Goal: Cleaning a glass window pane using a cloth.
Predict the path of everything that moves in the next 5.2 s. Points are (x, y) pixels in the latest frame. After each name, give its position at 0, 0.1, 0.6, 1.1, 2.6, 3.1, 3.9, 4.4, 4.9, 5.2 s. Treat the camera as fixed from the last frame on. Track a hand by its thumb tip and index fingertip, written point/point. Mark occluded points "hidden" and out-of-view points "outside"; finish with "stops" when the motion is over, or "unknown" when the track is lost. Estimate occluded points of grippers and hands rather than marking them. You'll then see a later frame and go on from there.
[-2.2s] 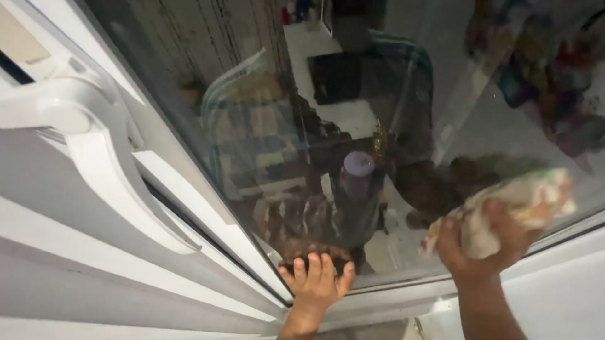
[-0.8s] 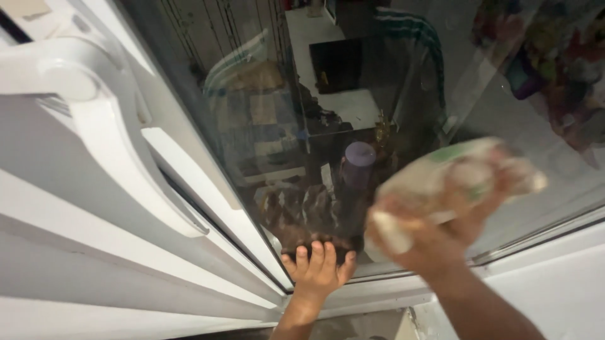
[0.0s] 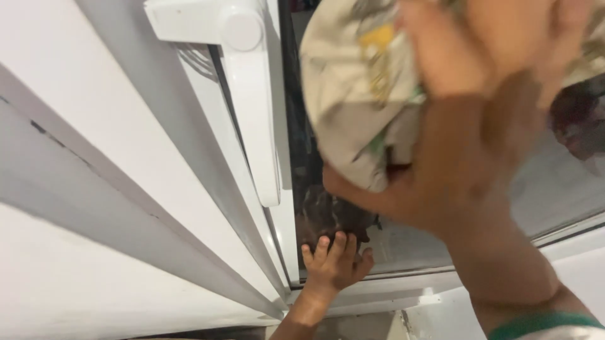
cream patterned cloth: (397, 76) (403, 87) (328, 222) (319, 260) (326, 271) (363, 264) (449, 261) (435, 261) (374, 268) (339, 276)
left hand: (368, 249)/(353, 226) (368, 251)/(353, 229) (324, 299)/(325, 291) (311, 269)/(322, 273) (324, 254)/(317, 263) (352, 264)/(362, 275) (444, 263)/(442, 270) (434, 270)/(435, 271) (369, 274)/(374, 278) (333, 279)/(342, 285)
right hand: (334, 135)/(427, 82) (301, 151)/(332, 53) (313, 269)/(310, 214) (318, 284)/(321, 259) (334, 275)/(330, 280) (383, 277)/(373, 274) (470, 269)/(460, 265) (458, 275)/(449, 275) (388, 279)/(388, 285) (351, 289)/(343, 285)

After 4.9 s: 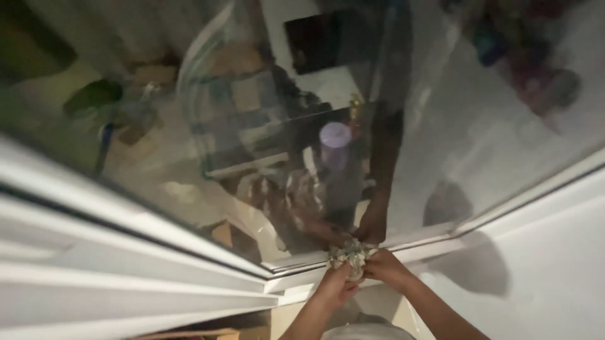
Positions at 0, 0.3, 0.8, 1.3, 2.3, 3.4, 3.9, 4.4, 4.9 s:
cream patterned cloth: (352, 256) (314, 269) (292, 276) (320, 267) (436, 244) (538, 197) (449, 187) (373, 191) (333, 203)
left hand: (348, 263)/(356, 265) (308, 273)/(319, 278) (283, 286)/(289, 281) (313, 266)/(323, 273) (432, 250)/(436, 250) (392, 269)/(402, 246) (312, 247)/(291, 225) (306, 250)/(282, 233) (306, 254)/(287, 232)
right hand: (364, 268)/(364, 273) (327, 281)/(319, 277) (299, 283)/(300, 285) (330, 276)/(326, 281) (453, 257)/(443, 254) (509, 201)/(582, 193) (398, 197)/(451, 183) (337, 204)/(366, 185) (300, 216)/(341, 198)

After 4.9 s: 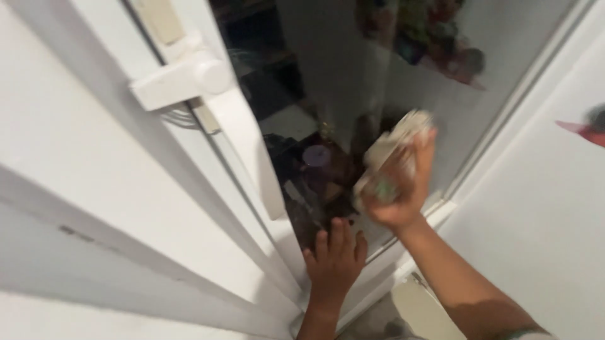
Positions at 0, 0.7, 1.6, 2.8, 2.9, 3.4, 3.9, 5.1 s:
cream patterned cloth: (391, 159) (475, 128) (451, 159) (432, 183) (460, 149) (427, 176) (411, 196) (480, 138)
left hand: (359, 234)/(341, 218) (370, 229)/(345, 215) (372, 230)/(356, 219) (368, 236)/(355, 227) (368, 236)/(355, 226) (362, 242)/(349, 227) (359, 248)/(349, 232) (401, 215)/(377, 204)
right hand: (364, 184)/(400, 148) (451, 142)/(485, 111) (430, 186)/(437, 172) (412, 206)/(421, 191) (429, 177)/(450, 154) (398, 203)/(410, 182) (385, 216)/(400, 201) (454, 163)/(470, 146)

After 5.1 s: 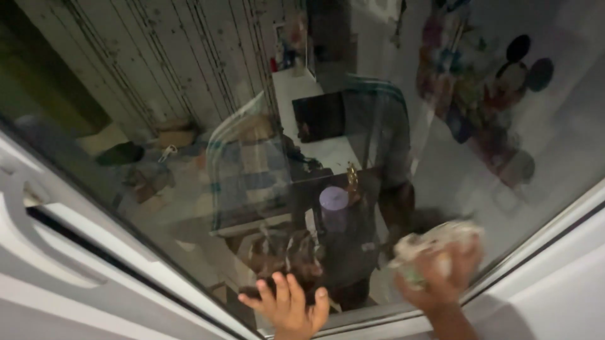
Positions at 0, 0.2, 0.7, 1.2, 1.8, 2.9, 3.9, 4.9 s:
cream patterned cloth: (437, 248) (452, 226) (463, 223) (510, 207) (530, 203) (535, 200) (521, 197) (486, 230)
left hand: (321, 291)/(291, 271) (322, 286)/(293, 270) (323, 281)/(297, 267) (328, 284)/(308, 267) (354, 272)/(336, 252) (353, 276)/(333, 256) (358, 277)/(342, 255) (331, 310)/(313, 277)
right hand: (400, 262)/(420, 252) (406, 249)/(438, 233) (420, 241)/(443, 236) (471, 221)/(504, 213) (496, 224)/(519, 206) (499, 216)/(515, 213) (479, 213)/(508, 209) (447, 245)/(458, 246)

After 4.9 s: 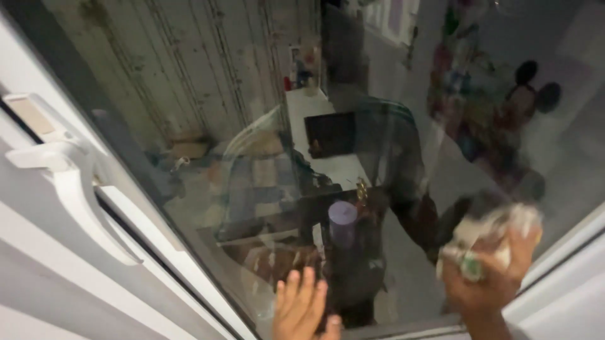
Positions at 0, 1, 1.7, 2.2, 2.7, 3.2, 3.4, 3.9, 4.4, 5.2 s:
cream patterned cloth: (489, 240) (409, 252) (393, 223) (376, 215) (302, 216) (219, 217) (216, 205) (274, 158) (208, 165) (252, 216)
left hand: (339, 315)/(322, 282) (294, 305)/(279, 279) (285, 306)/(270, 282) (282, 307)/(271, 281) (281, 308)/(272, 281) (283, 303)/(279, 284) (284, 303)/(278, 277) (278, 301)/(271, 275) (279, 304)/(277, 277) (283, 303)/(278, 275)
right hand: (452, 255)/(462, 254) (371, 267)/(383, 257) (350, 245)/(372, 229) (344, 237)/(347, 233) (267, 238)/(269, 242) (189, 224)/(179, 243) (182, 219)/(173, 235) (266, 222)/(251, 201) (187, 171)/(185, 181) (218, 229)/(218, 238)

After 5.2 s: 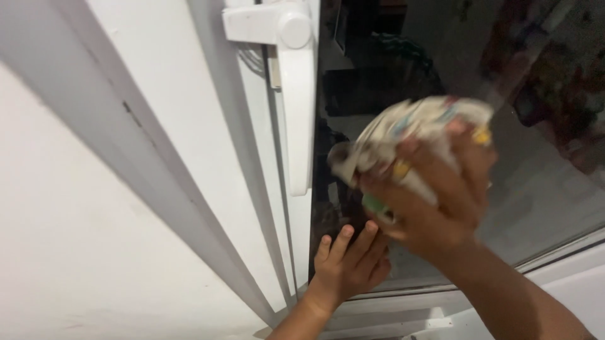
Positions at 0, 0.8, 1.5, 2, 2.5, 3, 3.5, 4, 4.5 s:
cream patterned cloth: (414, 151) (571, 145) (469, 156) (463, 199) (442, 163) (444, 197) (453, 211) (498, 190) (458, 169)
left hand: (385, 253)/(386, 225) (382, 247)/(387, 228) (549, 249)/(525, 183) (508, 239)/(486, 207) (475, 178)/(463, 163) (488, 231)/(457, 198) (484, 232)/(472, 217) (519, 199)/(535, 191) (494, 200)/(490, 178)
right hand: (355, 166)/(369, 173) (515, 160)/(548, 164) outside (577, 190)/outside (578, 188)/outside (578, 189)/outside (575, 192)/outside (573, 196)/outside (575, 194)/outside

